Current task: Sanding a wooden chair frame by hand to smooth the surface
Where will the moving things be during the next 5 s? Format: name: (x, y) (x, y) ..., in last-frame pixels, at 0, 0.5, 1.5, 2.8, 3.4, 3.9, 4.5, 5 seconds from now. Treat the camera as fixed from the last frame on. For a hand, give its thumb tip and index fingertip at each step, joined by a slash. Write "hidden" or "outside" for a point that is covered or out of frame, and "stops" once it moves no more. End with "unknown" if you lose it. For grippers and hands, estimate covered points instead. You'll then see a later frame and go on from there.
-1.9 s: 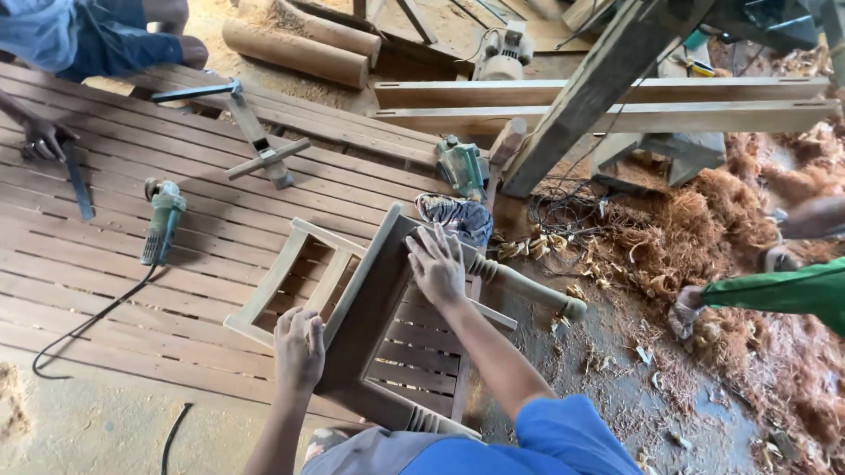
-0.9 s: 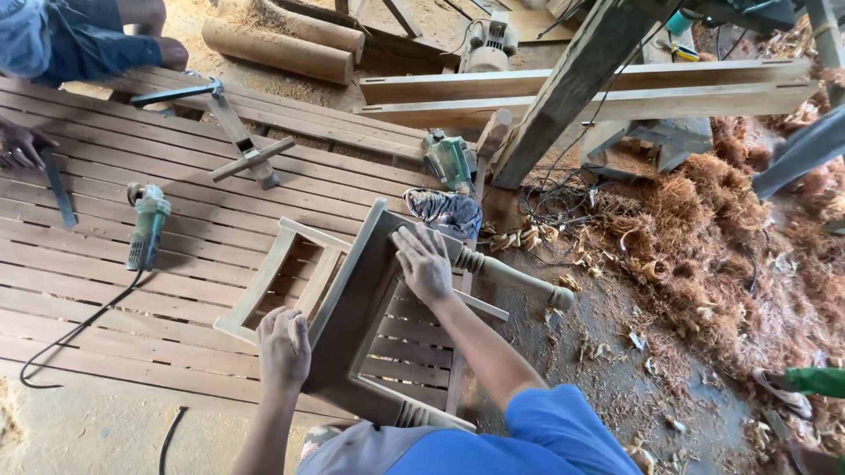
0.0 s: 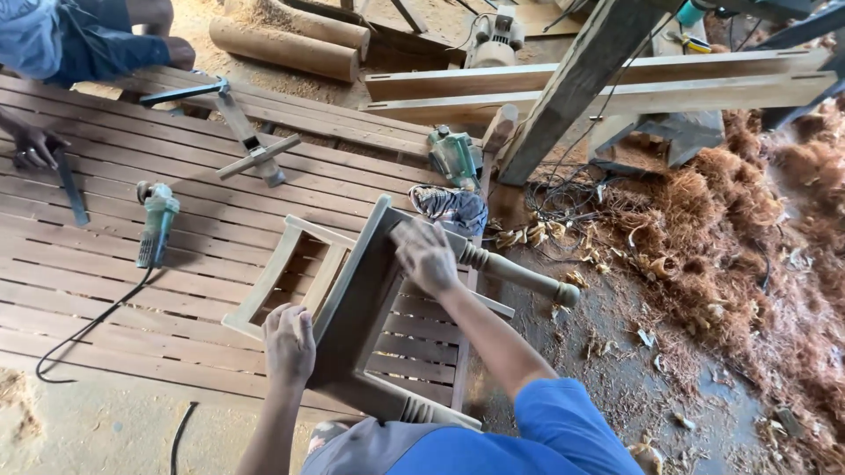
small dark piece of sandpaper: (400, 230) (402, 238) (405, 222) (343, 326) (343, 319) (344, 294) (359, 254) (365, 243)
left hand: (306, 312)/(304, 309) (307, 311)/(303, 309) (322, 310)/(311, 309) (300, 326)/(315, 334) (264, 341)/(285, 346) (263, 344)/(284, 350) (253, 352)/(271, 357) (255, 354)/(273, 359)
right hand: (392, 255)/(390, 237) (395, 261)/(390, 247) (397, 248)/(395, 231) (329, 338)/(346, 311) (339, 327)/(348, 297) (330, 301)/(348, 280) (352, 256)/(370, 232) (361, 242)/(378, 219)

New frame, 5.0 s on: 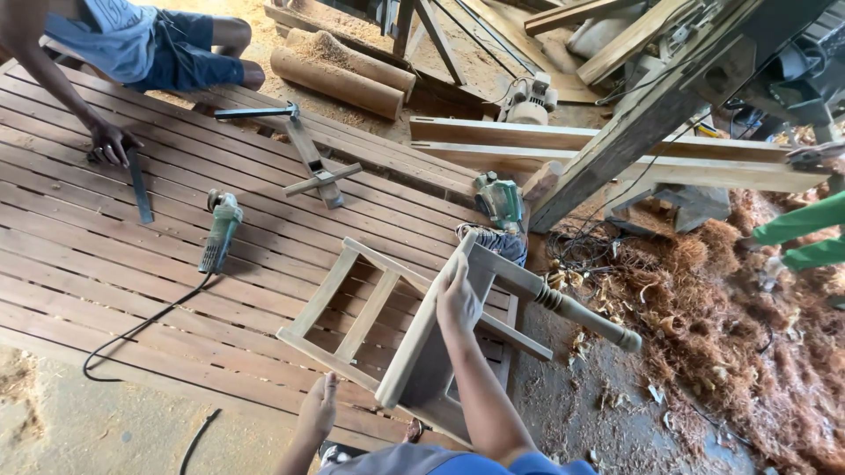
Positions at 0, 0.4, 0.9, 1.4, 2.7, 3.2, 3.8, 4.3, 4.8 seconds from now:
small dark piece of sandpaper: (450, 274) (442, 282) (460, 235) (463, 234) (460, 246) (456, 264) (450, 271) (455, 255) (458, 260)
left hand: (332, 374)/(341, 381) (322, 392)/(331, 403) (320, 385)/(327, 400) (319, 386)/(322, 405) (333, 384)/(335, 394) (333, 395)/(331, 419) (326, 397)/(325, 418) (327, 402)/(328, 416) (326, 407)/(325, 421)
right hand: (447, 273)/(464, 253) (442, 271)/(452, 259) (458, 231)/(464, 226) (462, 234)/(470, 224) (456, 242)/(464, 237) (452, 263)/(464, 244) (447, 270)/(458, 250) (451, 254)/(466, 235) (452, 258)/(469, 239)

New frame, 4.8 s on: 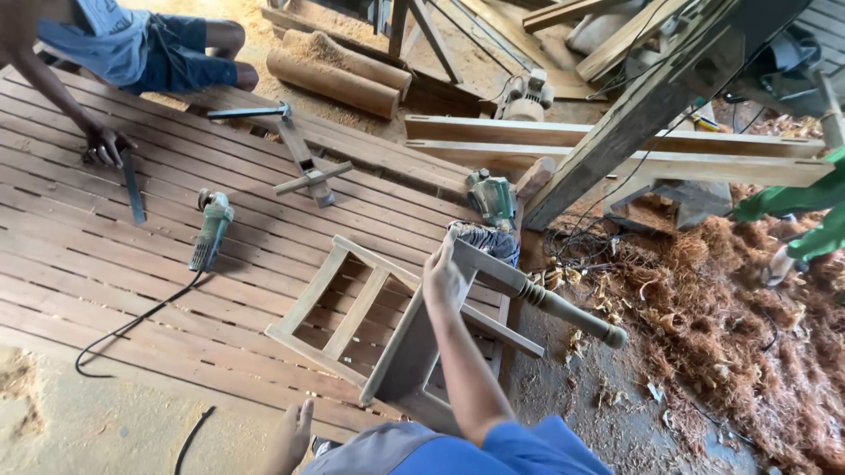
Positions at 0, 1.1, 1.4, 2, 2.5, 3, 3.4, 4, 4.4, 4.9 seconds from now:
small dark piece of sandpaper: (440, 255) (421, 271) (450, 228) (405, 317) (406, 328) (407, 339) (423, 306) (414, 341) (408, 364) (408, 372)
left hand: (308, 403)/(308, 417) (311, 394)/(309, 405) (307, 396)/(305, 406) (351, 366)/(339, 355) (417, 307)/(405, 297) (366, 329)/(368, 324) (370, 338)/(367, 331) (430, 385)/(426, 337) (418, 379)/(413, 346) (404, 370)/(410, 357)
right hand: (433, 253)/(450, 234) (420, 266)/(425, 251) (449, 219)/(457, 214) (400, 325)/(405, 297) (464, 332)/(475, 304) (403, 350)/(399, 338) (415, 324)/(413, 312) (465, 374)/(458, 366) (502, 434)/(500, 425) (502, 436)/(496, 425)

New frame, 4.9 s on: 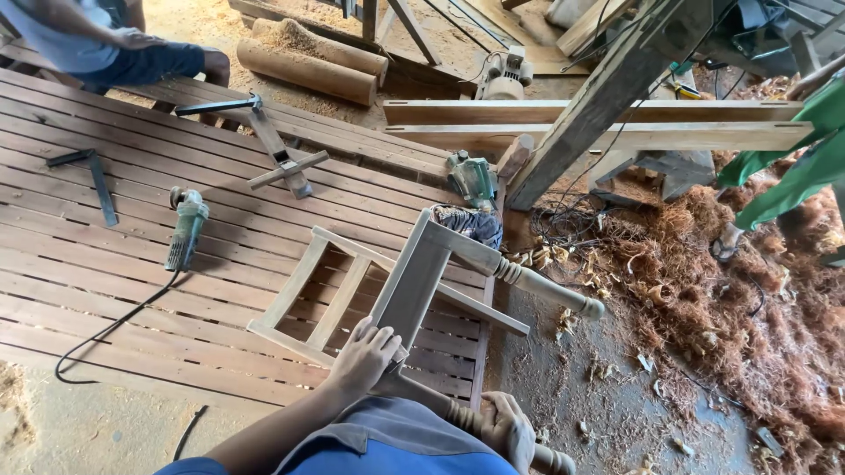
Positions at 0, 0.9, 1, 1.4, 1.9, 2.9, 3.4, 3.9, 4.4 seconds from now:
small dark piece of sandpaper: (395, 352) (416, 331) (414, 325) (483, 233) (436, 256) (410, 302) (401, 341) (405, 344) (424, 295)
left hand: (391, 351)/(397, 338) (409, 336)/(402, 333) (407, 335)/(401, 324) (382, 329)/(358, 307) (374, 340)/(350, 321) (365, 351)/(355, 334) (368, 357)/(353, 339) (372, 363)/(355, 342) (377, 378)/(363, 355)
right hand: (492, 408)/(485, 399) (426, 344)/(421, 340) (434, 332)/(434, 332) (487, 237)/(496, 230) (434, 262)/(433, 260) (410, 313)/(407, 290) (399, 365)/(395, 331) (400, 367)/(402, 331) (406, 303)/(417, 283)

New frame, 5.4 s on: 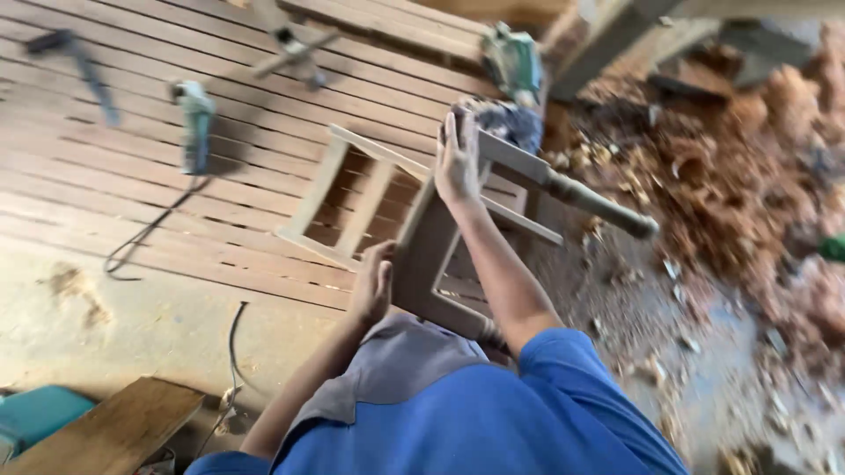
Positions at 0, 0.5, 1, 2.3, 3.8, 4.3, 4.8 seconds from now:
small dark piece of sandpaper: (457, 125) (387, 294) hidden (401, 250) (435, 129) (458, 86) (456, 95)
left hand: (383, 264)/(393, 244) (329, 270)/(342, 263) (442, 280)/(439, 261) (420, 280)/(402, 236) (453, 140)/(447, 115) (467, 96)/(457, 75) (460, 107)/(450, 82)
right hand: (441, 142)/(445, 117) (401, 288)/(386, 278) (414, 239)/(409, 233) (470, 262)/(472, 244) (508, 293)/(503, 285) (518, 288)/(517, 287) (514, 288)/(512, 287)

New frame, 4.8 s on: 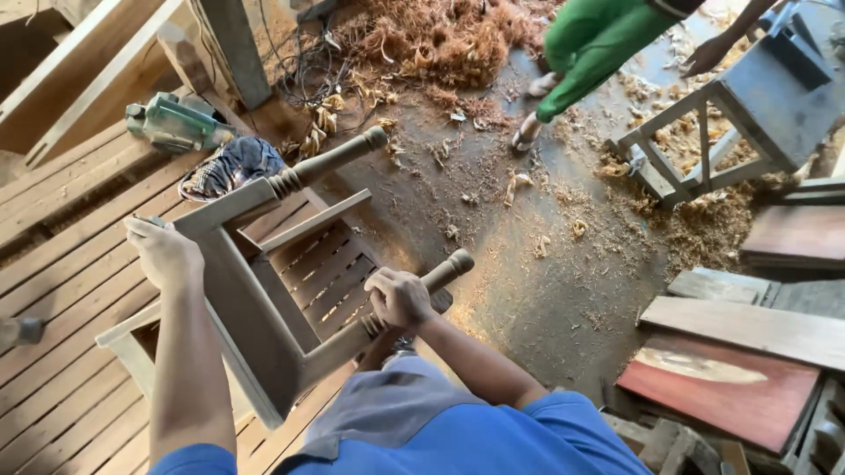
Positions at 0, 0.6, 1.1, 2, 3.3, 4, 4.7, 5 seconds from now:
small dark piece of sandpaper: (149, 224) (245, 374) (256, 382) (190, 271) (262, 407) (248, 360) (190, 276) (249, 379)
left hand: (167, 228)/(129, 222) (266, 374)/(226, 365) (283, 376)/(243, 383) (214, 265)/(171, 263) (282, 408)/(236, 413) (264, 353)/(232, 354) (206, 269)/(176, 262) (271, 377)/(234, 370)
right hand: (376, 288)/(373, 290) (381, 276)/(377, 279) (377, 272)/(373, 275) (399, 288)/(393, 292) (372, 268)/(370, 275) stops

